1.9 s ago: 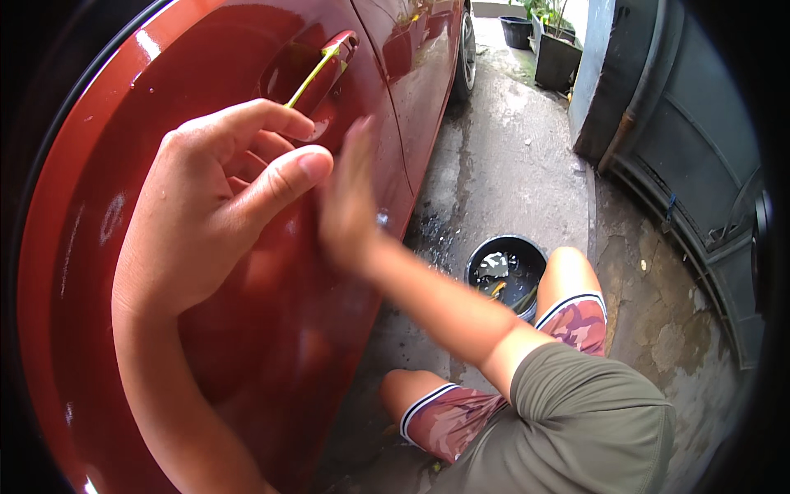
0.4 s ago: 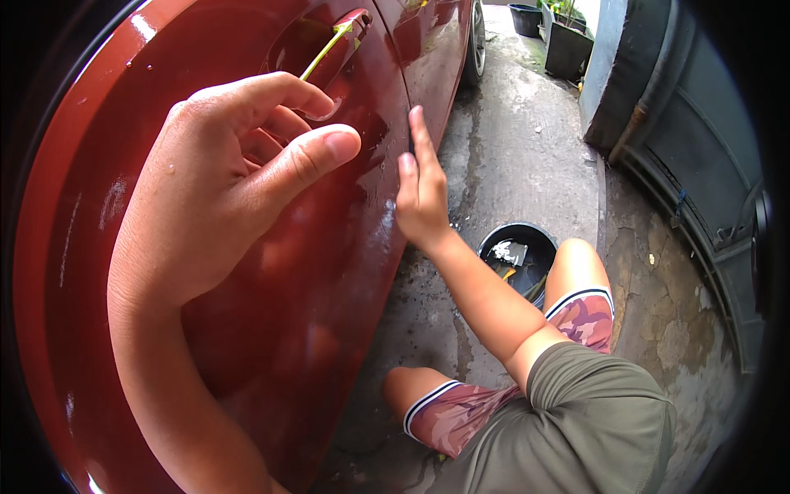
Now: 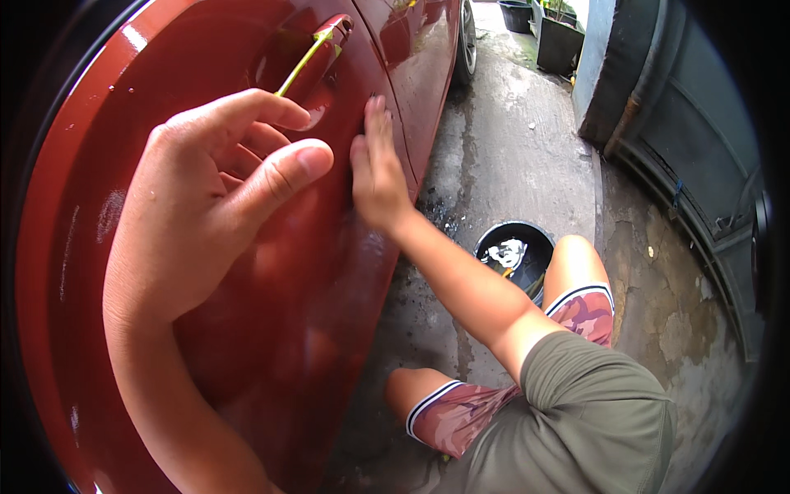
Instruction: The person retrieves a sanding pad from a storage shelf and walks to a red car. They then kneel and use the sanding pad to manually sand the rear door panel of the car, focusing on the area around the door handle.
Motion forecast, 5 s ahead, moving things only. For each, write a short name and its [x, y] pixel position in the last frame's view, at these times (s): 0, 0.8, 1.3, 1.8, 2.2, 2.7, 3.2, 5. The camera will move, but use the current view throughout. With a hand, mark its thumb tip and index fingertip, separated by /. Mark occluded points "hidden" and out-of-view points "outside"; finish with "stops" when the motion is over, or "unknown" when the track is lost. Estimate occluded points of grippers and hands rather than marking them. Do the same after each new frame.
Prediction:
dark sanding pad: hidden hidden [310, 240] [418, 180] [500, 252] [489, 278] [473, 219] [301, 205]
left hand: [318, 156]/[309, 127] [312, 154]/[295, 130] [318, 157]/[303, 129] [298, 165]/[278, 134] [330, 231]/[338, 154] [350, 224]/[352, 163] [269, 130]/[262, 89] outside/[218, 92]
right hand: [351, 151]/[371, 103] [308, 193]/[338, 135] [301, 258]/[313, 188] [432, 182]/[429, 161] [507, 251]/[506, 240] [488, 298]/[493, 278] [475, 228]/[466, 204] [333, 237]/[306, 220]

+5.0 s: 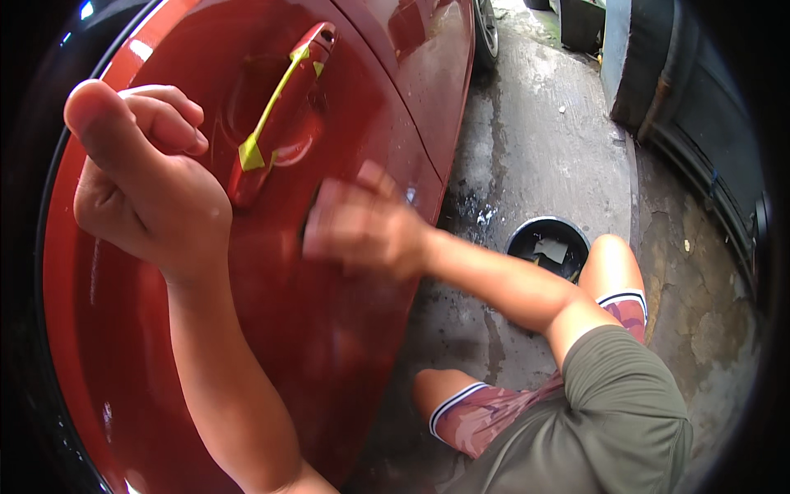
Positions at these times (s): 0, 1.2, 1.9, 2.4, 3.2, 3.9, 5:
dark sanding pad: [310, 225] [369, 112] [367, 96] [349, 188] [351, 111] [369, 179] [327, 252]
left hand: [71, 102]/[178, 149] [130, 37]/[201, 140] [153, 30]/[205, 132] [169, 19]/[208, 118] [175, 18]/[205, 118] [349, 152]/[334, 104] [310, 62]/[296, 75]
right hand: [347, 255]/[315, 242] [345, 171]/[345, 113] [337, 147]/[342, 85] [341, 221]/[353, 154] [326, 143]/[358, 93] [411, 156]/[375, 137] [334, 277]/[341, 217]

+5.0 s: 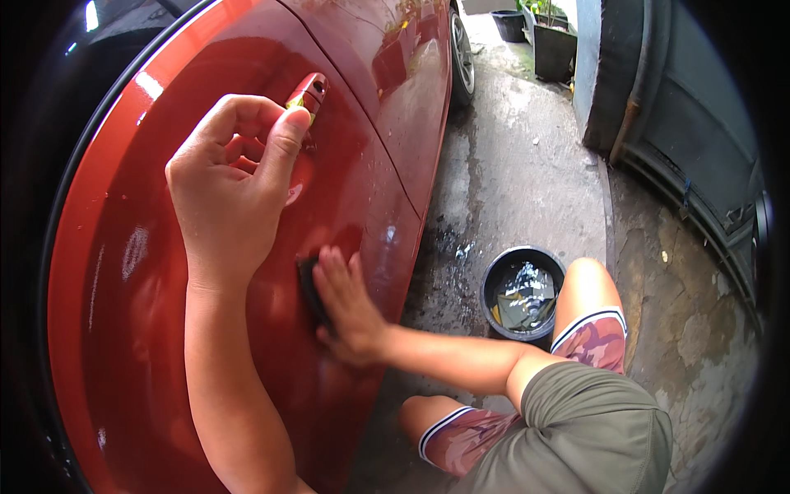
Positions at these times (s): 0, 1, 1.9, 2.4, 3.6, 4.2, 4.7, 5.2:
dark sanding pad: [312, 291] [266, 361] [347, 210] [291, 294] [397, 167] [482, 297] [496, 312] [474, 288]
left hand: [303, 111]/[289, 122] [234, 75]/[249, 107] [247, 45]/[264, 90] [240, 67]/[260, 109] [346, 94]/[323, 105] [363, 217]/[354, 155] [345, 274]/[321, 214] [430, 318]/[404, 293]
right hand: [320, 315]/[326, 258] [287, 358]/[255, 306] [326, 233]/[354, 172] [312, 310]/[283, 260] [386, 173]/[394, 137] [484, 300]/[470, 284] [502, 326]/[496, 303] [507, 316]/[507, 314]

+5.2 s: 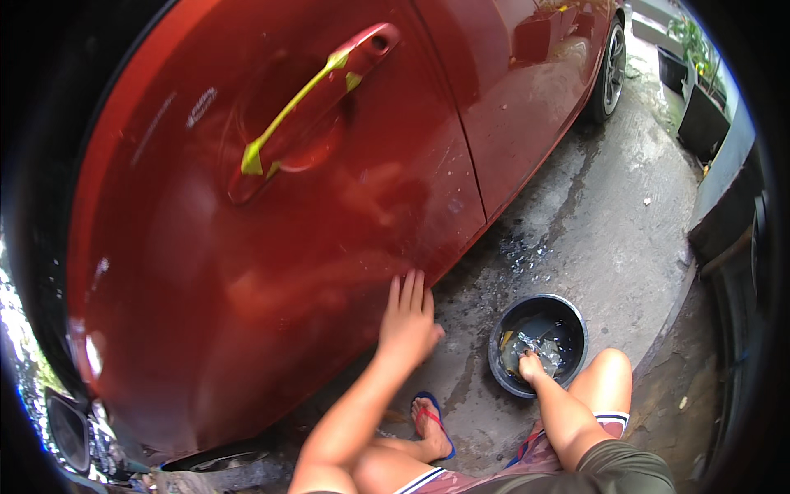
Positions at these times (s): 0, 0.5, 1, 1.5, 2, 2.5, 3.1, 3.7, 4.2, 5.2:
dark sanding pad: [502, 320] [478, 267] [416, 152] [272, 304] [453, 138] [300, 272] [381, 188] [355, 206] [380, 159] [322, 202]
left hand: [439, 330]/[428, 292] [506, 405]/[523, 376] [469, 423]/[482, 400] [442, 455]/[457, 425] [469, 468]/[487, 455] [464, 460]/[476, 455] unknown
right hand: [522, 356]/[523, 352] [440, 214]/[464, 137] [374, 176]/[411, 117] [293, 332]/[261, 297] [414, 157]/[426, 112] [319, 284]/[296, 253] [375, 217]/[370, 155] [389, 233]/[340, 192] [422, 190]/[376, 140] [358, 237]/[319, 180]

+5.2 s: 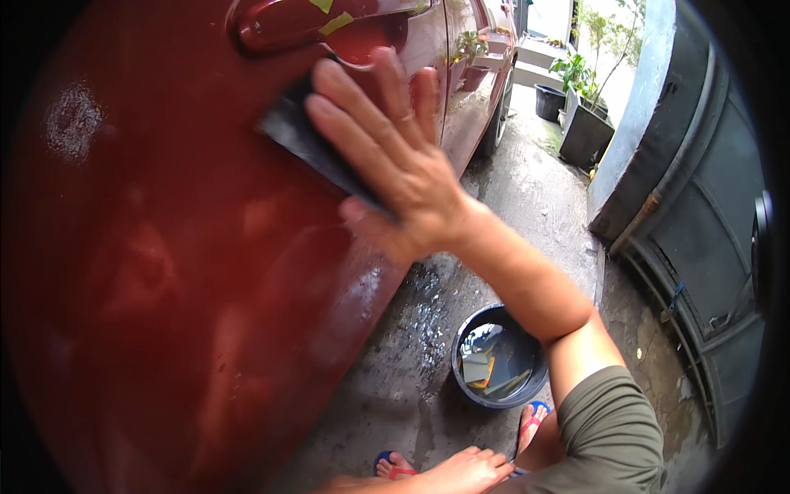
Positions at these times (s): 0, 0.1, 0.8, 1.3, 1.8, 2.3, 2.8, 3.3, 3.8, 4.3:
dark sanding pad: [315, 142] [387, 144] [332, 131] [295, 147] [264, 177] [295, 159] [299, 148] [349, 121] [418, 127] [346, 158]
right hand: [350, 205]/[327, 102] [384, 194]/[370, 103] [367, 207]/[336, 108] [319, 263]/[305, 122] [274, 282]/[278, 138] [278, 245]/[308, 105] [277, 251]/[302, 108] [310, 182]/[375, 73] [358, 170]/[403, 89] [371, 150]/[425, 94]

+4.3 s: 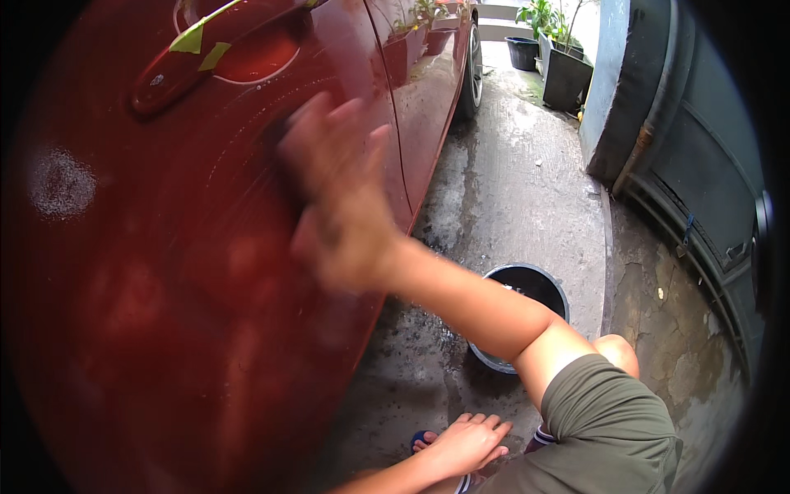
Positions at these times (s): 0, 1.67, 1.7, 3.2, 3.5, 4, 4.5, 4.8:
dark sanding pad: [290, 167] [518, 319] [517, 321] [498, 331] [497, 286] [360, 179] [302, 91] [319, 105]
left hand: [503, 454]/[506, 429] [349, 168]/[350, 74] [339, 180]/[335, 78] [366, 153]/[363, 75] [327, 108]/[335, 29] [270, 29]/[198, 22] [270, 36]/outside [271, 35]/[233, 0]
right hand: [310, 153]/[353, 80] [511, 314]/[509, 311] [510, 319]/[508, 313] [499, 334]/[496, 332] [491, 290]/[489, 290] [352, 216]/[348, 148] [317, 150]/[306, 65] [336, 165]/[322, 81]

